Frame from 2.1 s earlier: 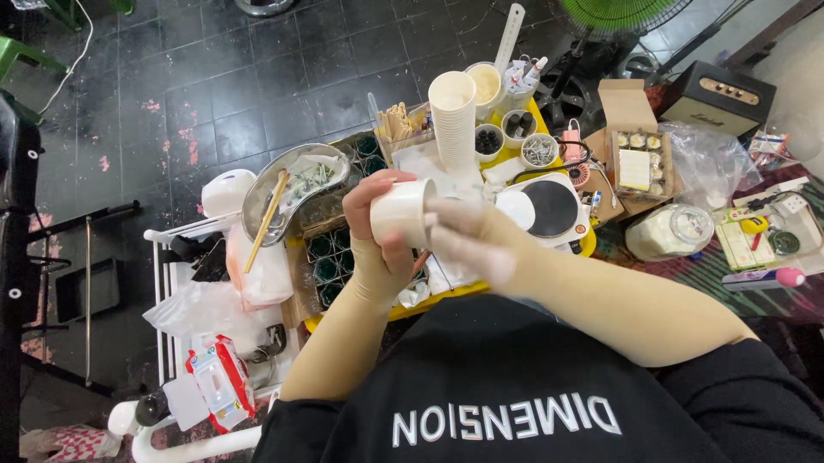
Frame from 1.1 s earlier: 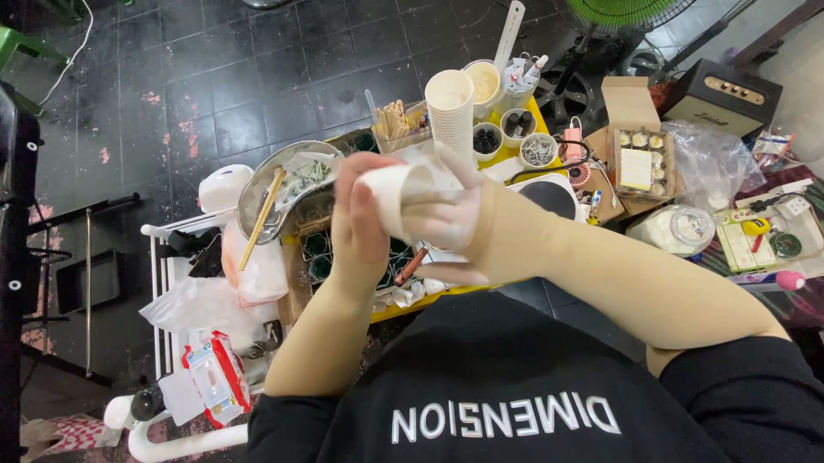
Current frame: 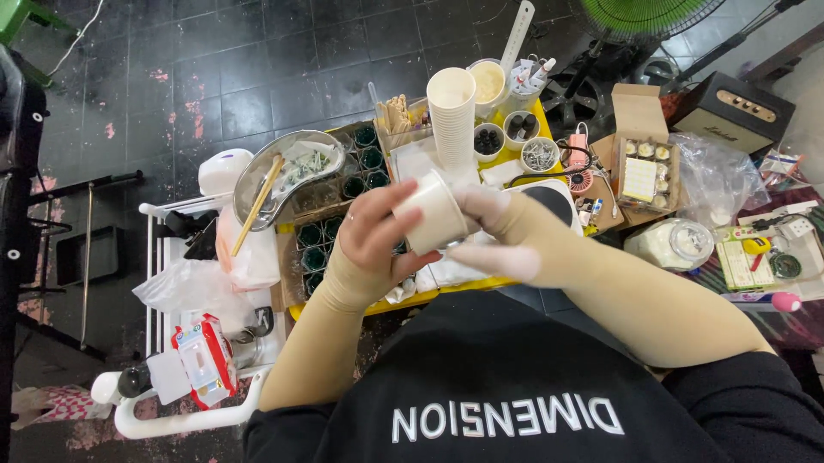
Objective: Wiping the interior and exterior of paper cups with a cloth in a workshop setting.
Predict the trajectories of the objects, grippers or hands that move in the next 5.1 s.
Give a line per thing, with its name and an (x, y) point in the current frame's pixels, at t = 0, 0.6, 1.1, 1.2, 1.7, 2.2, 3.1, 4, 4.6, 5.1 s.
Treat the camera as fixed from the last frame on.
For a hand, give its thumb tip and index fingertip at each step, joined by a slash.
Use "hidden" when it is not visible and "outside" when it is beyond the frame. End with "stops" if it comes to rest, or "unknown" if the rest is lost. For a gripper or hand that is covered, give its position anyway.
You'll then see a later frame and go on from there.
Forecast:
white paper cup: (431, 215) (425, 218) (411, 251) (411, 251) (408, 233) (409, 234) (431, 207) (416, 149) hidden hidden
white paper cup: (451, 90) (451, 90) (451, 90) (451, 90) (451, 90) (451, 90) (451, 90) (451, 90) (455, 90) (463, 72)
white wiping cloth: hidden (453, 199) (444, 208) (442, 209) (435, 217) (464, 226) (521, 244) (625, 239) (594, 249) (617, 221)
left hand: (438, 247)/(410, 196) (420, 254)/(407, 185) (407, 287)/(390, 169) (406, 280)/(407, 190) (429, 267)/(404, 192) (421, 283)/(404, 189) (414, 252)/(414, 242) (418, 161)/(418, 146) (445, 117)/(468, 103) (466, 107)/(458, 103)
right hand: (459, 254)/(434, 227) (468, 249)/(439, 232) (465, 277)/(444, 266) (470, 280)/(442, 274) (442, 268)/(424, 244) (440, 271)/(429, 252) (534, 283)/(533, 276) (656, 254)/(658, 237) (625, 249)/(613, 229) (642, 228)/(636, 196)

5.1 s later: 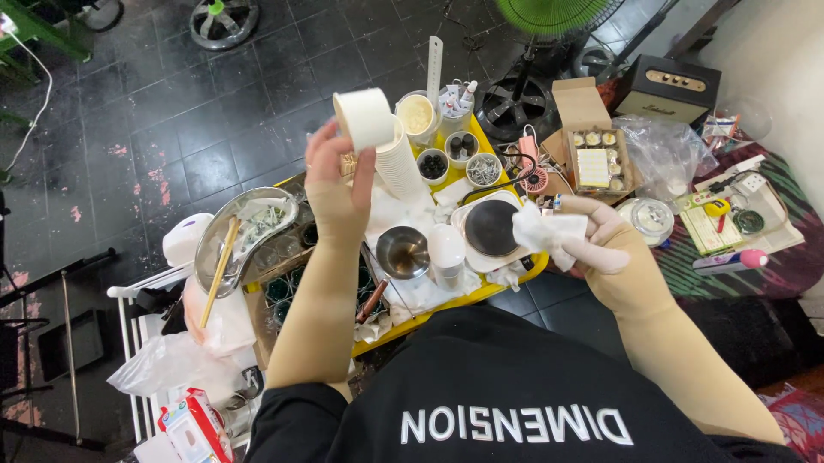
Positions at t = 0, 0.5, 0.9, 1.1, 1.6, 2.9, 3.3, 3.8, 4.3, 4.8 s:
white paper cup: (364, 118) (422, 217) (441, 279) (457, 299) (347, 224) (454, 188) (425, 189) (409, 207) (429, 195) (387, 212)
white wiping cloth: (543, 231) (447, 201) (429, 234) (439, 246) (499, 263) hidden hidden hidden hidden (519, 232)
spray bottle with white top: (445, 252) (445, 252) (445, 252) (445, 252) (445, 252) (458, 266) (462, 259) (438, 259) (438, 245) (437, 242)
left hand: (374, 152)/(364, 149) (436, 253)/(441, 244) (430, 298)/(442, 308) (453, 317)/(450, 334) (369, 236)/(351, 222) (451, 194)/(445, 164) (432, 209)/(420, 202) (409, 221)/(396, 185) (423, 215)/(425, 177) (406, 241)/(344, 174)
right hand: (566, 235)/(556, 204) (456, 269)/(431, 244) (465, 236)/(434, 240) (483, 239)/(440, 251) (476, 279)/(478, 221) (444, 292)/(445, 232) (445, 287)/(444, 228) (429, 281)/(425, 231) (429, 269)/(432, 232) (516, 260)/(502, 187)

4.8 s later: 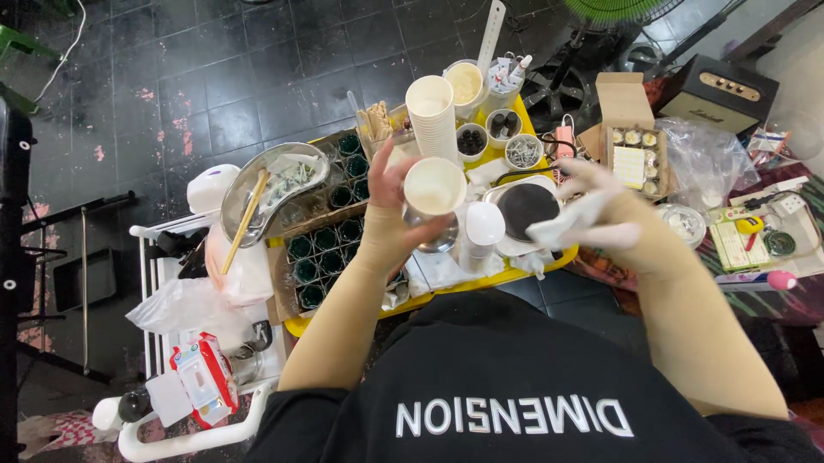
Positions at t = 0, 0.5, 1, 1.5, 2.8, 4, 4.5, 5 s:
white paper cup: (434, 188) (440, 240) (410, 236) (413, 244) (486, 267) (384, 255) (386, 250) (386, 261)
white wiping cloth: (566, 224) (473, 212) hidden hidden (498, 238) hidden hidden (399, 247)
left hand: (449, 219)/(395, 143) (441, 254)/(461, 206) (429, 274)/(408, 207) (404, 247)/(418, 208) (511, 300)/(477, 247) (376, 254)/(401, 224) (366, 223)/(410, 228) (376, 239)/(413, 235)
right hand: (560, 252)/(553, 175) (481, 272)/(456, 263) (451, 274)/(428, 250) (439, 305)/(413, 271) (502, 318)/(490, 276) (383, 331)/(366, 274) (368, 305)/(363, 268) (378, 306)/(375, 286)

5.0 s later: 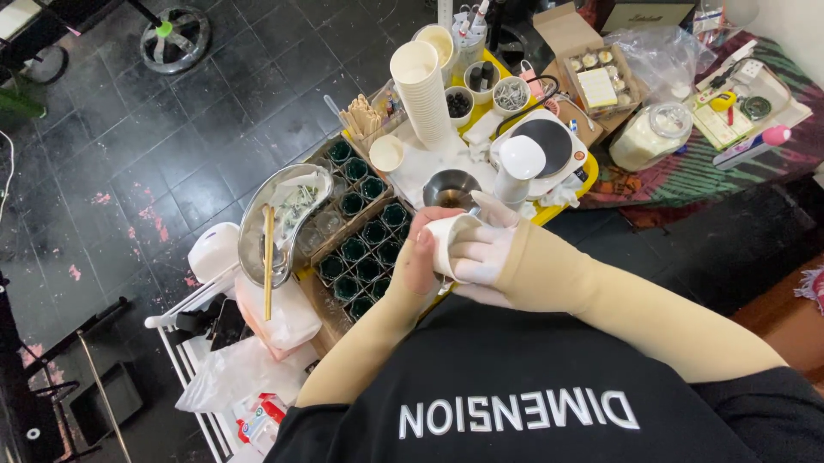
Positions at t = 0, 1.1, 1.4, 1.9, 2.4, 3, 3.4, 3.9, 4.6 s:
white paper cup: (449, 246) (440, 219) (463, 243) (449, 199) (375, 140) (386, 148) stops
white paper cup: (413, 64) (413, 64) (413, 64) (413, 64) (413, 64) (413, 64) (411, 64) (400, 44) (475, 125)
white wiping cloth: (461, 226) (449, 214) (438, 207) (485, 259) (505, 247) (516, 259) (520, 264) (540, 258) hidden
left hand: (431, 229)/(458, 214) (438, 244)/(443, 232) (466, 271)/(464, 273) (416, 211)/(423, 215) (369, 162)/(370, 160) (394, 166)/(392, 160) (411, 110)/(421, 72) (413, 81)/(407, 74) (465, 147)/(488, 106)
right hand: (461, 292)/(453, 272) (457, 264)/(439, 228) (484, 210)/(445, 206) (485, 223)/(453, 237) (513, 222)/(489, 235) (527, 235)/(501, 245) (531, 241)/(509, 248) (544, 237)/(530, 239) (492, 211)/(496, 143)

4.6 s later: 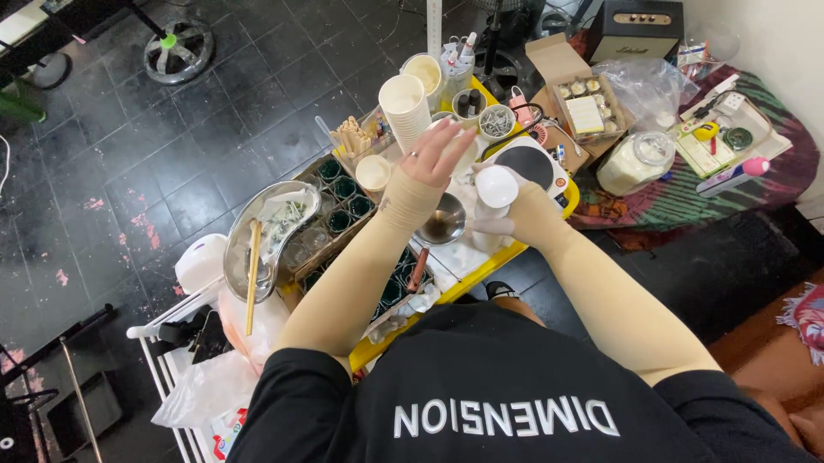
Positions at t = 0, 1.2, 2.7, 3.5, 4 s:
white paper cup: (456, 149) (434, 207) (401, 242) (430, 248) (424, 251)
left hand: (448, 170)/(468, 131) (450, 242)/(409, 162) (389, 244)/(393, 213) (440, 280)/(441, 261) (438, 272)/(432, 239)
right hand: (472, 233)/(478, 167) (571, 207)/(555, 159) (432, 307)/(398, 259) (452, 286)/(433, 269) (446, 291)/(434, 277)

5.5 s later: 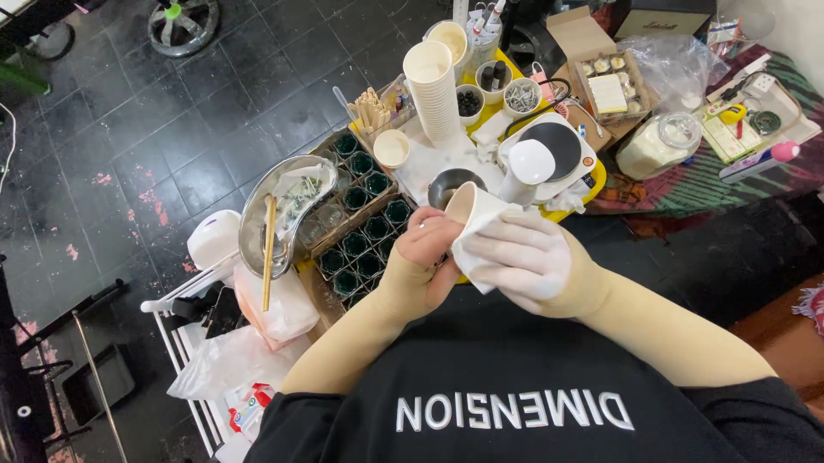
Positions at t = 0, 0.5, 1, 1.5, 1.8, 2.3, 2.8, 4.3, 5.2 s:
white paper cup: (476, 213) (493, 247) (376, 144) (389, 146) (400, 146) stops
white paper cup: (427, 64) (427, 64) (427, 64) (427, 64) (427, 64) (418, 65) (391, 92) (497, 125) (478, 236)
white wiping cloth: (482, 247) (474, 211) (509, 262) (535, 266) (538, 263) (542, 265) (542, 261) hidden hidden
left hand: (466, 259)/(474, 243) (476, 265)/(504, 272) (390, 177)/(389, 175) (404, 170)/(400, 163) (393, 114)/(393, 97) (421, 102)/(424, 90) (392, 119)/(383, 109) (487, 146)/(500, 100) (477, 242)/(487, 208)
right hand: (496, 277)/(483, 269) (514, 209)/(469, 210) (516, 266)/(490, 253) (551, 253)/(522, 246) (547, 250)/(521, 249) (548, 249)/(524, 251) (542, 243)/(522, 244) (504, 213)/(509, 144) (494, 264)/(474, 250)

